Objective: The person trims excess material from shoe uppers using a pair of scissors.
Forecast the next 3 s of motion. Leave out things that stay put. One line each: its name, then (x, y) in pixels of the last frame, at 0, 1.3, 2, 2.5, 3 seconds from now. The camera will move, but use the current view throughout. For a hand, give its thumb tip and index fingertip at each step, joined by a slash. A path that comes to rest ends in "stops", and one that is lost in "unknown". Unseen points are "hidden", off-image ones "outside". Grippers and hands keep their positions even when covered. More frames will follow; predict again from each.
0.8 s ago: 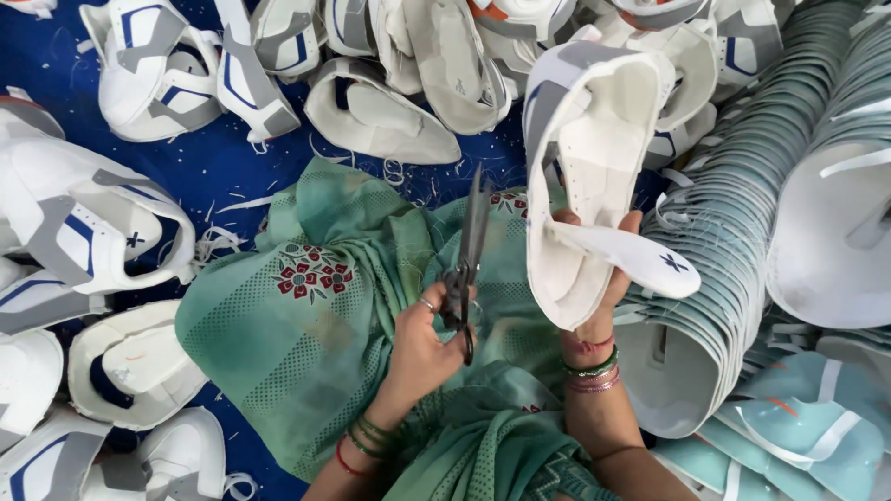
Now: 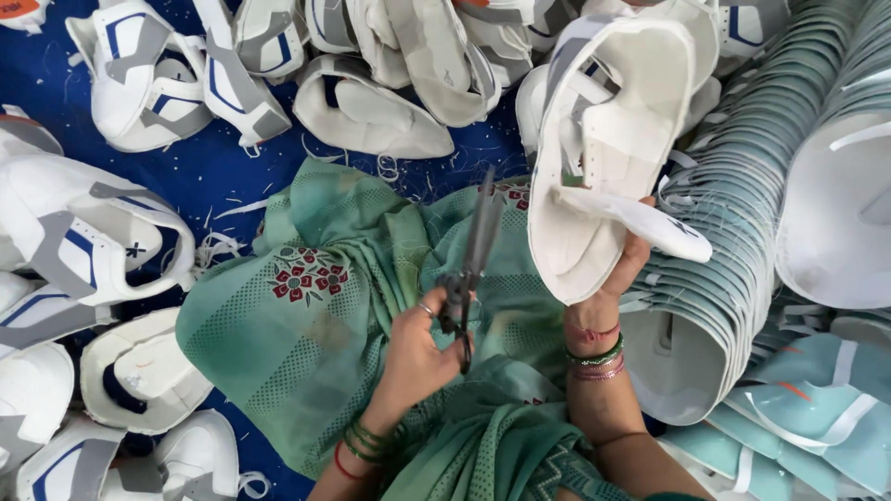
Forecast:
large metal scissors: (469, 271) (389, 259) (261, 200) (278, 189) (313, 185)
white shoe upper with grey and blue trim: (610, 153) (597, 153) (438, 211) (446, 202) (463, 198)
left hand: (468, 330)/(468, 295) (428, 322)/(424, 299) (369, 262)/(356, 229) (375, 258)/(364, 228) (369, 233)/(364, 233)
right hand: (650, 212)/(616, 175) (598, 232)/(596, 197) (530, 236)/(521, 197) (534, 218)/(531, 179) (599, 180)/(534, 172)

